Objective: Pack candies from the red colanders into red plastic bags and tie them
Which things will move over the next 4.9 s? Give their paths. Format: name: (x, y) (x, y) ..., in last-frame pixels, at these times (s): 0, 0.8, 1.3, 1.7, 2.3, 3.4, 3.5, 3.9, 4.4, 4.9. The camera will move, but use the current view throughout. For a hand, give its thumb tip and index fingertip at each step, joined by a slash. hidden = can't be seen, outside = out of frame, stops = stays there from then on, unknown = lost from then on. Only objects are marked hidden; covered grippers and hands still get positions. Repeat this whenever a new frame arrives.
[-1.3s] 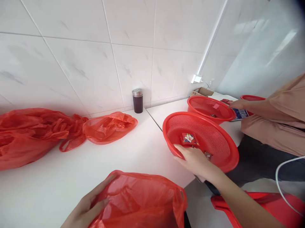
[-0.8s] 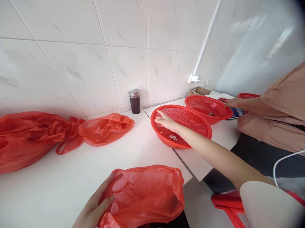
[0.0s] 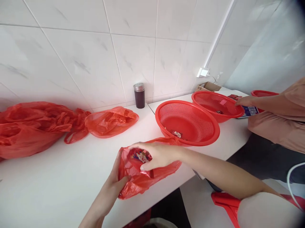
red plastic bag: (145, 171) hidden hidden (135, 170) (134, 170) (118, 185) (118, 181) (112, 165) (108, 168) (93, 152)
colorful red candy packet: (141, 157) (148, 154) (148, 154) (148, 154) (148, 154) (148, 154) (148, 154) (148, 154) hidden hidden
small red and white candy: (177, 134) (165, 137) (160, 138) (129, 172) (129, 172) (129, 172) hidden hidden hidden hidden
small dark red candy: hidden hidden (154, 126) (119, 167) (119, 167) (119, 167) hidden hidden hidden hidden
right hand: (146, 166)/(131, 147) (172, 136)/(170, 133) (155, 132)/(152, 130) (174, 141)/(173, 131) (177, 149)/(171, 140) (158, 149)/(148, 151) (154, 141)/(143, 142) (135, 128)/(126, 128) (138, 109)/(136, 106) (132, 93)/(135, 91)

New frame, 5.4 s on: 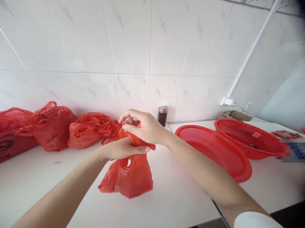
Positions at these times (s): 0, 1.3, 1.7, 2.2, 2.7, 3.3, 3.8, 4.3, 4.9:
red plastic bag: (130, 172) (136, 174) (141, 177) (138, 176) (139, 185) (145, 182) stops
left hand: (147, 146)/(147, 140) (136, 154)/(136, 155) (132, 153)/(142, 149) (123, 166)/(130, 161) (125, 172)/(129, 176) (127, 172)/(129, 177) (131, 172)/(131, 177) (130, 171)/(130, 177) (131, 190)/(128, 203)
right hand: (128, 126)/(124, 123) (142, 153)/(136, 146) (140, 151)/(137, 154) (156, 143)/(156, 150) (148, 156)/(145, 158) (156, 152)/(153, 150) (154, 157)/(153, 154) (146, 165)/(148, 163) (147, 148)/(147, 138)

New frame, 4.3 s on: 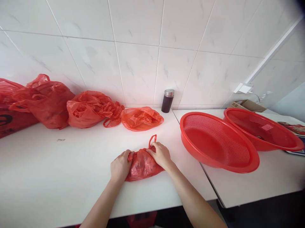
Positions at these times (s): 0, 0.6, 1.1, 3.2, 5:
red plastic bag: (142, 118) (142, 118) (142, 118) (165, 144) (138, 192)
left hand: (132, 153)/(132, 158) (133, 171)/(130, 182) (115, 167)/(115, 170) (143, 126)/(144, 124) unknown
right hand: (148, 148)/(150, 147) (150, 132)/(150, 123) (154, 131)/(158, 120) (171, 134)/(169, 134) (164, 179)/(164, 183)

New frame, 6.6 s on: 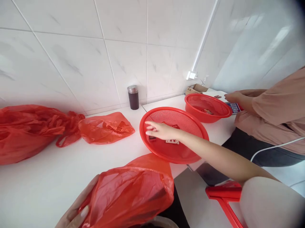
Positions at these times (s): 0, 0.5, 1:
white and red candy packet: (173, 141) (173, 141) (168, 134)
right hand: (148, 132)/(145, 121) (173, 146)/(166, 132) (169, 139)/(165, 132)

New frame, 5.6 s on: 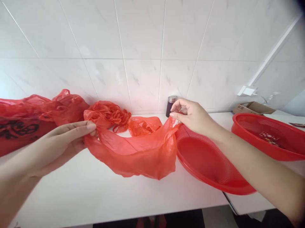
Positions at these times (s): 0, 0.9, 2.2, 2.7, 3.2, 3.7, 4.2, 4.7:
red plastic bag: (136, 152) (140, 168) (134, 168) (130, 158) (134, 159) (134, 158) (138, 165) (137, 159)
left hand: (88, 126)/(93, 126) (153, 145)/(149, 147) unknown
right hand: (170, 118)/(169, 117) (126, 126)/(120, 125) (145, 135)/(150, 141) (135, 156)/(140, 150) (144, 148)/(148, 146) (147, 150)/(149, 146) (147, 152)/(149, 148) (145, 147)/(149, 145)

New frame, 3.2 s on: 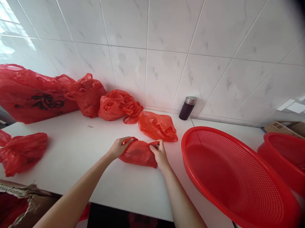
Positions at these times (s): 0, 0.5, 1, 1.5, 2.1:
red plastic bag: (139, 153) (139, 153) (141, 161) (142, 154) (142, 154)
left hand: (134, 138)/(138, 141) (130, 143)/(135, 143) (135, 154)/(139, 157) (129, 150)/(138, 143) (130, 149)/(137, 145)

